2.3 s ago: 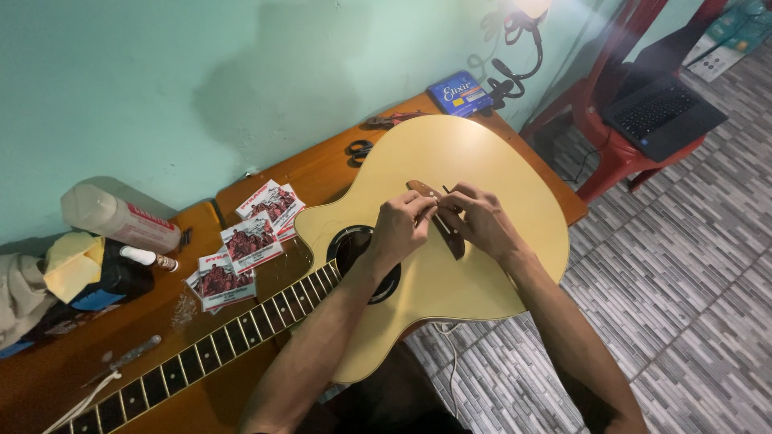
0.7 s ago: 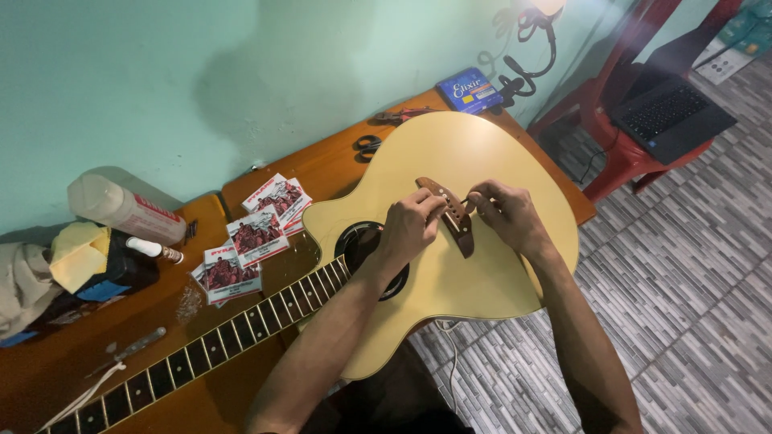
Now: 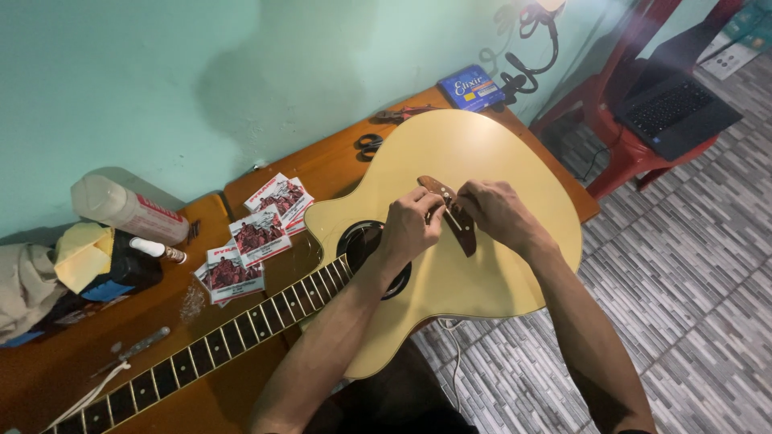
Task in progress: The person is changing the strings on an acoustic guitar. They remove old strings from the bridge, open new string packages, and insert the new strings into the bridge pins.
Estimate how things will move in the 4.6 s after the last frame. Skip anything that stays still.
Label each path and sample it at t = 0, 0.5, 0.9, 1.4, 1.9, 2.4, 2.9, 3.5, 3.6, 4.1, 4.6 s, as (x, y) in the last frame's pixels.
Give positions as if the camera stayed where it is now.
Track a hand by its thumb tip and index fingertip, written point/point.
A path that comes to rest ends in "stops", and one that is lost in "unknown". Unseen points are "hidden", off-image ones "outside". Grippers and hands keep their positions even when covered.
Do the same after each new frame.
right hand: (461, 203)/(464, 202) (458, 207)/(460, 204) (464, 208)/(461, 202) (466, 187)/(466, 188) (470, 197)/(464, 186) (463, 199)/(466, 185) (460, 199)/(458, 200) (470, 195)/(462, 194) (469, 197)/(461, 198) (457, 206)/(451, 209) (461, 204)/(458, 199)

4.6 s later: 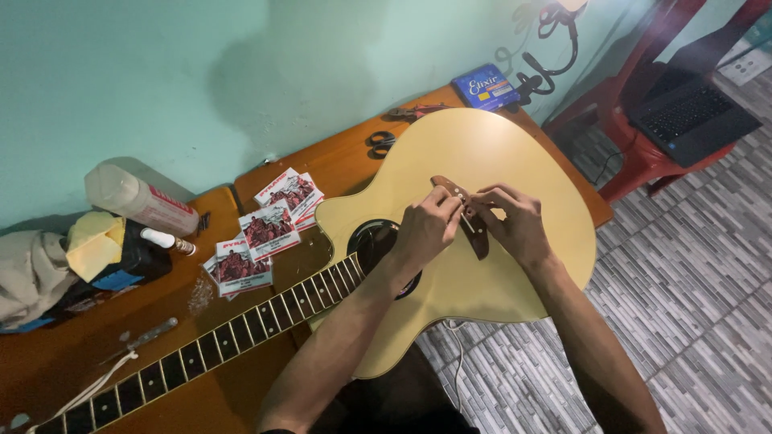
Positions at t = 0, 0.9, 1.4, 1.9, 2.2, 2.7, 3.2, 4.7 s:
thin metal guitar string: (461, 203) (460, 199) (459, 199) (459, 200) (459, 198) (458, 199) (458, 200) (441, 209)
left hand: (463, 207)/(458, 209) (458, 205)/(458, 205) (458, 204)/(457, 203) (460, 206)/(459, 206) (457, 207)/(457, 206) (457, 203)/(456, 205) (460, 202)/(459, 200) (438, 214)/(436, 215)
right hand: (473, 204)/(471, 199) (476, 204)/(461, 199) (475, 207)/(469, 209) (471, 215)/(468, 201) (467, 209)/(460, 198) (464, 211)/(464, 201) (478, 212)/(471, 215) (447, 205)/(449, 206)

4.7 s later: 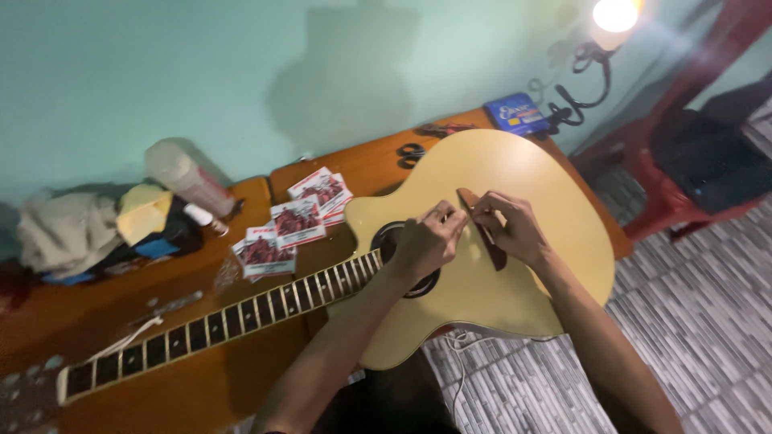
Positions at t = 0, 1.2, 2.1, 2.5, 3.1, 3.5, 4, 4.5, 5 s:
black bridge pin: hidden hidden hidden hidden hidden (233, 206) (237, 204) (257, 202) (314, 193)
thin metal guitar string: (466, 217) (360, 254) (235, 258) (264, 239) hidden hidden hidden hidden hidden
left hand: (463, 222)/(460, 222) (359, 255)/(356, 258) (233, 261)/(235, 259) (265, 263)/(275, 265) (271, 262)/(275, 254) (232, 257)/(243, 258) (224, 262)/(232, 259) (220, 258)/(230, 256) (265, 215)/(273, 202)
right hand: (472, 215)/(474, 216) (461, 225)/(457, 230) (442, 238)/(442, 236) (439, 256)/(432, 236) (299, 223)/(302, 215) (242, 208)/(245, 185) (236, 207)/(234, 200) (257, 203)/(262, 193) (320, 194)/(308, 188)

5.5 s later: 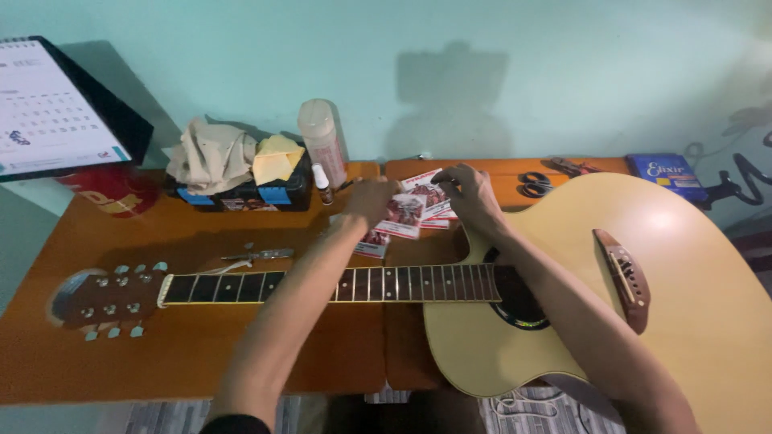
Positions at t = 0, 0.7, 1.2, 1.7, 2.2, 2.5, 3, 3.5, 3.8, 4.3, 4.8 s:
red and white string packet: (403, 215) (319, 218) stops
red and white string packet: (426, 192) (431, 192) (424, 172) (405, 181) (420, 180) (425, 182) (410, 185) (408, 189) (370, 220) (368, 250) (368, 250)
left hand: (392, 219)/(397, 197) (403, 187)/(400, 171) (408, 177)/(407, 173) (394, 178)/(405, 162) (416, 198)/(408, 187) (413, 205)/(412, 200) (394, 174)/(398, 176) (389, 189)/(392, 184) (352, 197)/(359, 199) (364, 199)/(367, 197) (412, 178)/(416, 185)
right hand: (439, 184)/(433, 181) (464, 171)/(459, 162) (455, 171)/(449, 162) (424, 175)/(432, 166) (426, 191)/(449, 196) (426, 194)/(436, 172) (416, 212)/(440, 203) (418, 209)/(432, 208) (426, 183)/(429, 189) (433, 178)/(433, 185) (425, 187)/(430, 177)

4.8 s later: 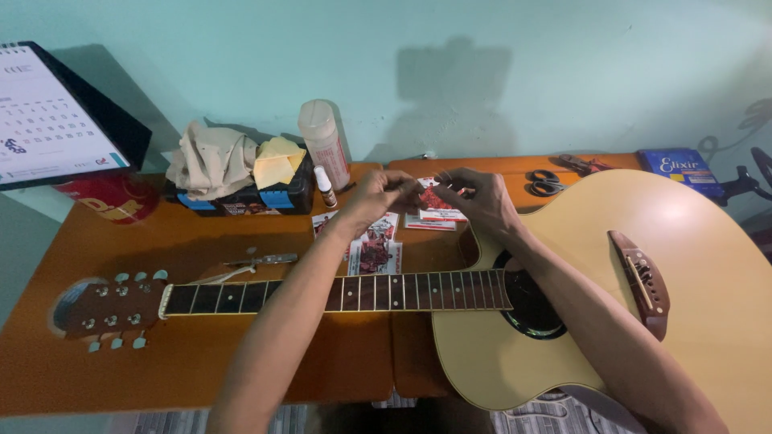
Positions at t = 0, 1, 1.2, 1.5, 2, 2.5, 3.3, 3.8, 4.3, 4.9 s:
guitar string with orange tag: (427, 183) (429, 179) (423, 176) (436, 173) (430, 165) (428, 171) (422, 161) (423, 162) (432, 169) (425, 173)
left hand: (419, 181)/(424, 188) (405, 181)/(415, 175) (401, 176)/(410, 161) (427, 199)/(435, 191) (414, 170)/(420, 164) (422, 166)/(428, 174) (401, 157)/(410, 162) (406, 157)/(409, 161) (415, 172)/(427, 169) (402, 160)/(409, 141)
right hand: (433, 190)/(438, 179) (445, 184)/(442, 187) (425, 193)/(426, 190) (442, 174)/(444, 175) (441, 178)/(440, 181) (440, 173)/(437, 185) (448, 174)/(446, 173) (438, 179)/(441, 177) (457, 162)/(462, 151) (432, 185)/(432, 171)

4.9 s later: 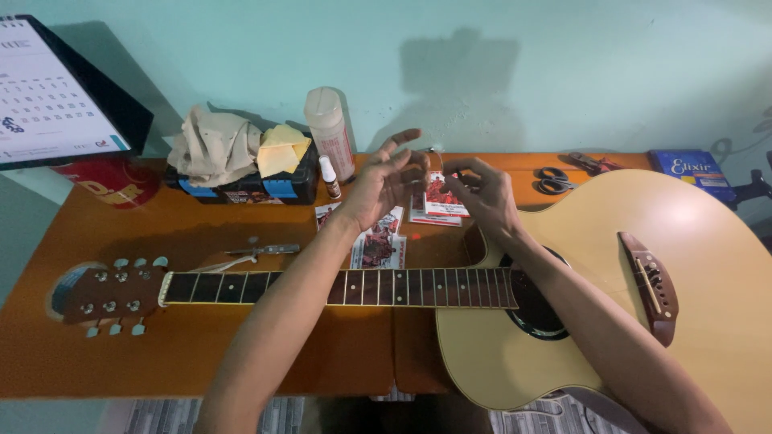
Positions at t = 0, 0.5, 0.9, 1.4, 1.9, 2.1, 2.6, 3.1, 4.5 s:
black bridge pin: hidden hidden hidden hidden (514, 167) (555, 188) (759, 291) (611, 293) hidden
guitar string with orange tag: (434, 166) (432, 174) (435, 171) (455, 165) (425, 169) (444, 178) (587, 219) (513, 264) (498, 269)
left hand: (412, 153)/(420, 133) (398, 143)/(410, 136) (398, 137)/(425, 117) (411, 150)/(434, 160) (349, 165)/(345, 137) (362, 178)/(348, 147) (497, 266)/(505, 235) (485, 268)/(471, 222) (370, 249)/(368, 218)
right hand: (441, 180)/(442, 165) (413, 228)/(415, 227) (447, 183)/(444, 208) (501, 148)/(479, 165) (501, 157)/(484, 184) (538, 180)/(518, 213) (742, 283)/(674, 322) (606, 286)/(569, 316) (593, 262)/(579, 239)

